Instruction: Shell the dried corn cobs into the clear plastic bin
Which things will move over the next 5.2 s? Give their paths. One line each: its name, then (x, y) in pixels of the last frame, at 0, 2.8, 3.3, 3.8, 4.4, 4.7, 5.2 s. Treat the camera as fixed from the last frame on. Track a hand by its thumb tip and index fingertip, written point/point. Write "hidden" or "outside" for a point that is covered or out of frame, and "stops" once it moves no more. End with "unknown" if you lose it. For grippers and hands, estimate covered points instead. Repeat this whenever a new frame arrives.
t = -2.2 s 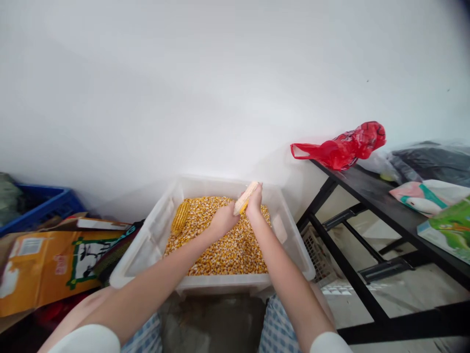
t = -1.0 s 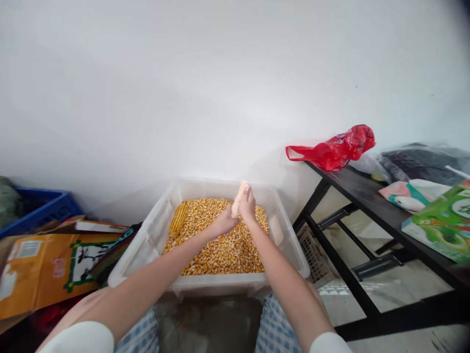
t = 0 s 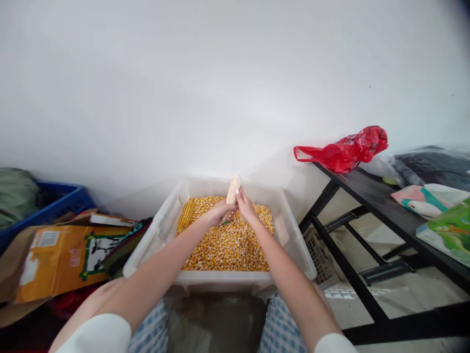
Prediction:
yellow ear of dried corn: (187, 214) (187, 214) (187, 214) (185, 220) (184, 228) (203, 206) (249, 193)
green-handled screwdriver: (226, 220) (230, 216) (238, 208) (236, 208) (237, 203) (237, 198) (257, 191)
right hand: (238, 192)/(236, 187) (230, 219)/(232, 220) (236, 209)/(236, 210) (237, 210)/(235, 210) (234, 204)/(234, 207) (231, 195)/(231, 199) (247, 189)/(253, 190)

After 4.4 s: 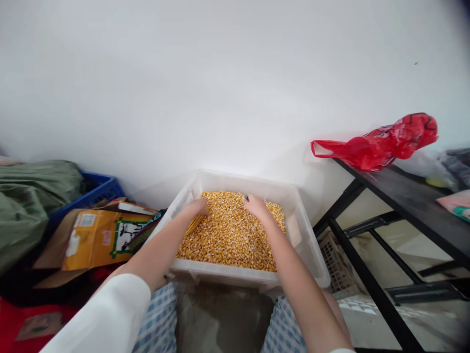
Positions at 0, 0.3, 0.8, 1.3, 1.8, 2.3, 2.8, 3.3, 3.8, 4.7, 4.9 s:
yellow ear of dried corn: (195, 220) (213, 200) (260, 189) (266, 187) (258, 188) (233, 203) (221, 196) (221, 198) (221, 210) (219, 219) (221, 214)
green-handled screwdriver: (246, 199) (246, 193) (267, 188) (274, 186) (267, 186) (256, 186) (242, 185) (236, 189) (235, 203) (234, 209) (232, 212)
left hand: (210, 215)/(207, 203) (220, 191)/(215, 188) (250, 224)/(252, 219) (235, 237)/(246, 231) (220, 216)/(222, 206) (237, 188)/(240, 192) (218, 176)/(228, 183) (222, 177)/(232, 187) (228, 192)/(230, 197) (231, 209)/(229, 208) (228, 206)/(230, 204)
right hand: (244, 200)/(244, 203) (241, 191)/(241, 195) (257, 186)/(265, 186) (264, 183)/(271, 186) (255, 184)/(264, 186) (232, 199)/(237, 197) (243, 180)/(241, 184) (232, 188)/(232, 191) (231, 202)/(229, 202) (229, 207)/(228, 211) (229, 210)/(227, 212)

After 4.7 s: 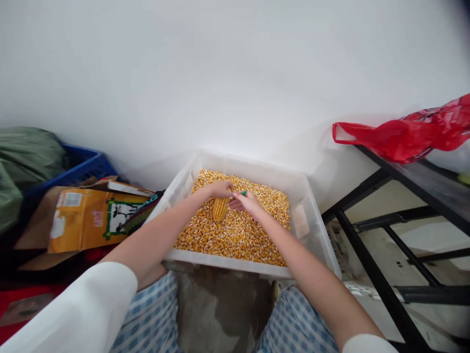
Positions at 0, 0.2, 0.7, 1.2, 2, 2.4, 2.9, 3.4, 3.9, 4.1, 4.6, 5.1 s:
green-handled screwdriver: (239, 195) (236, 198) (223, 237) (237, 211) (234, 204) (232, 204) (232, 204) (231, 204) (233, 205) (232, 206) stops
left hand: (234, 195)/(232, 193) (231, 191)/(233, 189) (226, 188)/(223, 189) (229, 192)/(226, 190) (227, 189)/(222, 192) (226, 189)/(222, 192) (226, 189)/(221, 192) (226, 189)/(221, 192) (228, 191)/(223, 193) stops
right hand: (233, 193)/(232, 197) (233, 196)/(230, 198) (228, 239)/(229, 233) (236, 217)/(237, 218) (233, 205)/(238, 207) (233, 205)/(237, 206) (232, 205)/(237, 208) (232, 205)/(236, 208) (232, 206)/(236, 211) (233, 210)/(234, 212) (231, 206)/(237, 213) (228, 211)/(232, 216)

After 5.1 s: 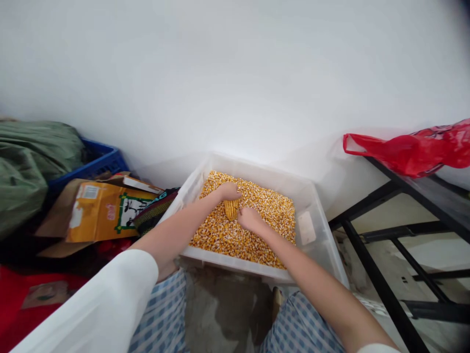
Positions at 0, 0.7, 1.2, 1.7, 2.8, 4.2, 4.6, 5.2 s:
green-handled screwdriver: (240, 210) (241, 210) (241, 210) (242, 208) (245, 202) (246, 204) (248, 204) (252, 204)
right hand: (238, 212)/(241, 218) (241, 217)/(241, 218) (239, 212)/(244, 217) (242, 213)/(244, 215) (244, 203)/(248, 209) (244, 204)/(246, 210) (241, 207)/(243, 211) (248, 206)/(253, 215)

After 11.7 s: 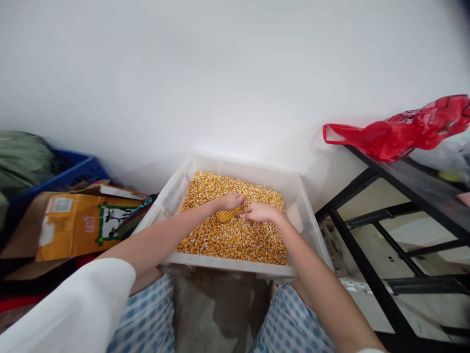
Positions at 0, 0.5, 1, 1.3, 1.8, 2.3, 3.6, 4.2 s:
yellow ear of dried corn: (228, 212) (225, 209) (222, 206) (221, 206) (221, 206) (220, 206) hidden (220, 206)
green-handled screwdriver: (245, 213) (236, 208) (236, 205) (236, 206) (235, 205) (235, 206) (238, 205) (234, 206)
right hand: (240, 219)/(248, 225) (232, 210)/(238, 217) (233, 208)/(238, 216) stops

